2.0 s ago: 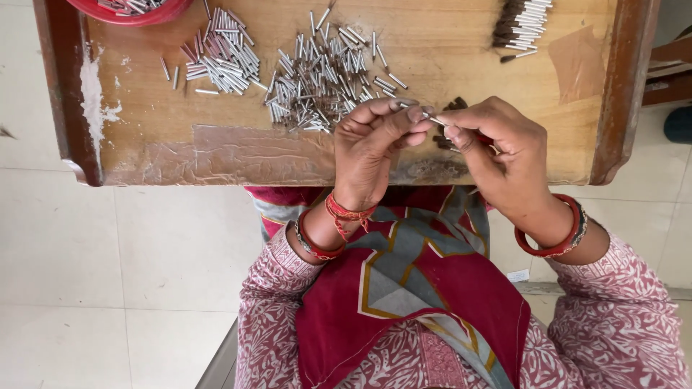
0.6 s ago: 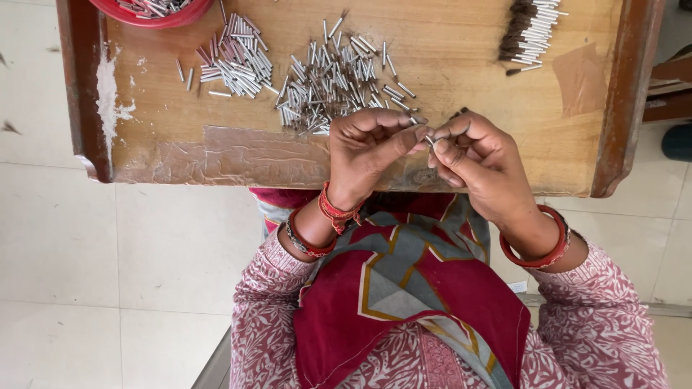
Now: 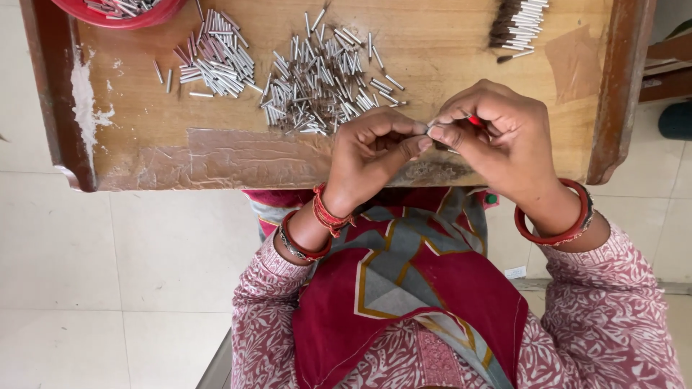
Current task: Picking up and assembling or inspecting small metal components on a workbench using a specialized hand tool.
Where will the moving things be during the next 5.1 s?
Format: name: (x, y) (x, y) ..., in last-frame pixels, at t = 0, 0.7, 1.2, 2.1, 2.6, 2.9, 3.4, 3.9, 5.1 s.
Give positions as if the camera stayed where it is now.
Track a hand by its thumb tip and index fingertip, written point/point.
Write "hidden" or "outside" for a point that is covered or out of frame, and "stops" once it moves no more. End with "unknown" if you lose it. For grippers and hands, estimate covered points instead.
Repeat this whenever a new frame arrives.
thin red-handled tool with metal tip: (475, 121) (474, 133) (445, 79) (460, 102) (470, 154) (465, 157) (474, 131) (471, 133) (437, 87)
metal ferrule with brown bristles: (429, 129) (453, 153) hidden hidden hidden hidden hidden hidden hidden
metal ferrule with brown bristles: hidden hidden (387, 105) (448, 147) (415, 125) (416, 128) (431, 135) (434, 144) hidden
left hand: (422, 144)/(422, 132) (418, 192)/(444, 174) (392, 111)/(376, 89) (425, 148)/(434, 136) (407, 130)/(409, 119) (412, 140)/(409, 129) (426, 155)/(427, 141) (426, 160)/(421, 146) (417, 137)/(420, 122)
right hand: (440, 131)/(446, 123) (448, 143)/(458, 143) (405, 88)/(416, 80) (475, 91)/(440, 76) (447, 143)/(441, 131) (444, 151)/(445, 138) (440, 139)/(445, 129) (439, 143)/(445, 136) (436, 77)/(410, 67)

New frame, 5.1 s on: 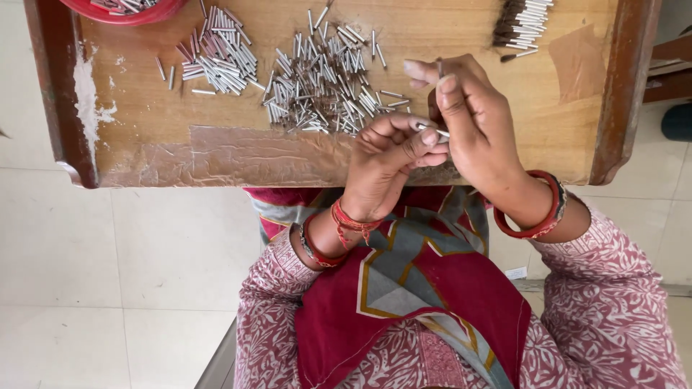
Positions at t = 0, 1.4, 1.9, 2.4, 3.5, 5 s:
thin red-handled tool with metal tip: (443, 89) (479, 118) (484, 122) (457, 130) (481, 140) (444, 80)
metal ferrule with brown bristles: (434, 131) (439, 125) (453, 129) hidden hidden hidden
metal ferrule with brown bristles: hidden (394, 94) (394, 94) (394, 94) hidden (390, 109)
left hand: (423, 138)/(426, 124) (430, 145)/(427, 122) (418, 151)/(414, 139) (403, 124)/(400, 111) (402, 124)/(401, 107) (388, 116)/(364, 87)
right hand: (443, 79)/(417, 69) (443, 128)/(454, 119) (446, 134)/(465, 120) (423, 133)/(430, 120) (448, 135)/(442, 125) (408, 108)/(418, 92)

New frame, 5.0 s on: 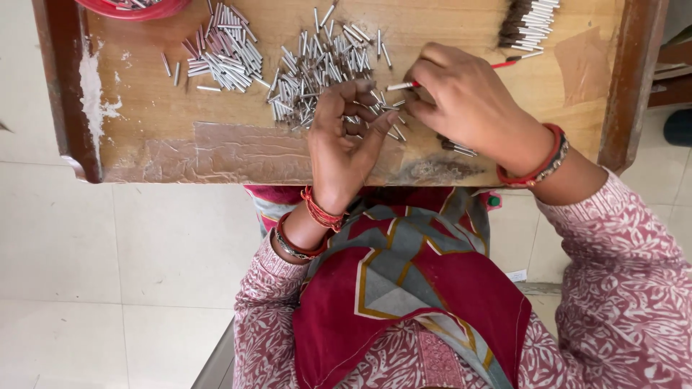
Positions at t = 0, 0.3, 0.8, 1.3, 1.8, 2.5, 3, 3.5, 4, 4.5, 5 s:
thin red-handled tool with metal tip: (449, 77) (475, 99) (476, 144) (475, 144) (482, 118) (489, 110) (465, 119) (462, 122) (471, 149) (484, 126) (477, 126)
metal ferrule with brown bristles: (394, 106) (412, 117) (408, 116) (403, 106) (437, 127) (464, 131) hidden hidden hidden hidden hidden
metal ferrule with brown bristles: hidden (406, 99) (406, 99) (406, 99) (406, 99) (406, 99) (412, 115) (413, 125) (415, 118) (439, 128) (448, 137)
left hand: (391, 113)/(367, 84) (406, 126)/(403, 115) (401, 123)/(397, 112) (403, 127)/(398, 111) (429, 145)/(430, 130) (423, 176)/(424, 159) (409, 125)/(404, 107) (401, 128)/(401, 116) (411, 129)/(409, 119) (432, 146)/(429, 133) (436, 158)/(436, 143)
right hand: (412, 105)/(422, 88) (441, 106)/(437, 87) (453, 136)/(445, 122) (448, 143)/(442, 133) (445, 129)/(453, 124) (466, 127)/(483, 113) (426, 131)/(437, 120) (467, 119)/(455, 107) (452, 143)/(452, 129) (444, 135)/(451, 127) (455, 135)/(459, 131)

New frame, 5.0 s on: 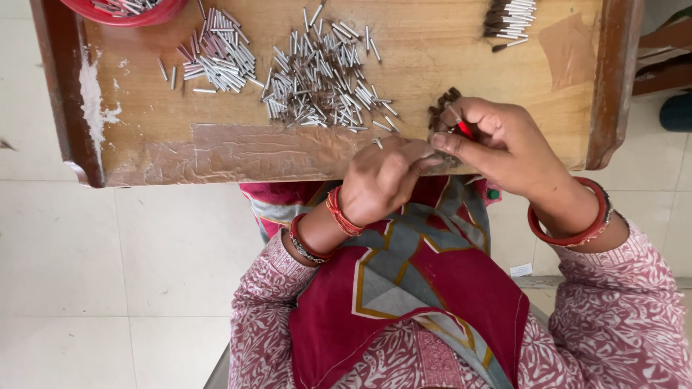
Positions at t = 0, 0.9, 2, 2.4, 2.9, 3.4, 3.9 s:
thin red-handled tool with metal tip: (465, 130) (446, 92) (470, 146) (466, 147) (471, 121) (473, 121) (488, 116)
metal ferrule with brown bristles: hidden (389, 98) (405, 116) (406, 116) (419, 116) (440, 123) (457, 133)
left hand: (426, 161)/(424, 147) (390, 111)/(378, 91) (400, 122)/(400, 111) (402, 127)/(399, 114) (410, 133)/(416, 117) (424, 147)/(426, 130) (409, 166)/(408, 153)
right hand: (444, 139)/(448, 135) (408, 100)/(417, 90) (441, 135)/(435, 121) (444, 141)/(439, 132) (444, 122)/(445, 109) (436, 131)/(443, 124) (455, 126)/(474, 115)

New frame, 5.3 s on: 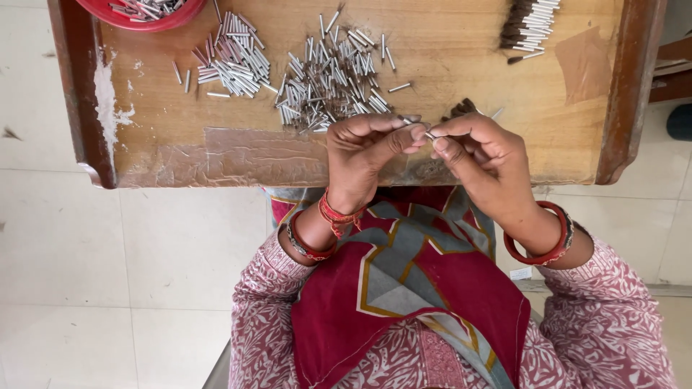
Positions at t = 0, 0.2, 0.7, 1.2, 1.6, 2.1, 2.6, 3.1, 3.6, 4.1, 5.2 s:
thin red-handled tool with metal tip: (463, 153) (461, 156) (474, 134) (473, 132) (494, 126) (457, 135) (486, 156) (468, 125) (480, 167) (479, 144) (448, 129)
metal ferrule with brown bristles: (412, 123) (412, 124) (430, 132) (444, 130) (465, 140) hidden hidden hidden hidden hidden hidden
metal ferrule with brown bristles: hidden hidden hidden hidden (403, 134) (403, 129) (434, 146) (450, 167) (427, 140) (438, 141) hidden
left hand: (407, 133)/(406, 124) (408, 135)/(407, 124) (420, 147)/(423, 137) (426, 153)/(419, 128) (419, 194)/(426, 179) (393, 134)/(391, 131) (419, 156)/(428, 146) (437, 170)/(444, 161) (423, 149)/(423, 139) (427, 157)/(428, 141) (393, 141)/(376, 123)
right hand: (441, 145)/(437, 131) (435, 148)/(433, 138) (447, 138)/(450, 119) (437, 145)/(451, 133) (467, 141)/(488, 141) (421, 144)/(435, 129) (431, 158)/(439, 146) (482, 116)/(440, 100) (452, 155)/(449, 144) (450, 149)/(454, 132) (409, 138)/(420, 134)

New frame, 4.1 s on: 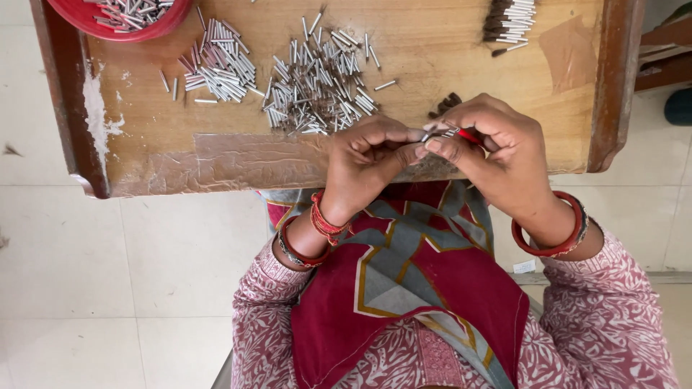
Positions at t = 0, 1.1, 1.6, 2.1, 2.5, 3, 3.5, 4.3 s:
thin red-handled tool with metal tip: (469, 136) (439, 123) (447, 107) (463, 150) (459, 158) (469, 138) (471, 132) (445, 80)
metal ferrule with brown bristles: hidden hidden (431, 151) (406, 128) (402, 130) (422, 135) (430, 140) hidden
left hand: (418, 151)/(419, 136) (383, 137)/(366, 119) (418, 155)/(421, 143) (399, 137)/(399, 124) (399, 140)/(398, 128) (412, 148)/(412, 134) (420, 158)/(420, 143) (409, 161)/(398, 144)
right hand: (440, 142)/(443, 125) (401, 133)/(411, 128) (443, 106)/(419, 98) (441, 144)/(434, 133) (438, 150)/(431, 138) (444, 140)/(443, 125) (434, 143)/(441, 138) (414, 105)/(409, 96)

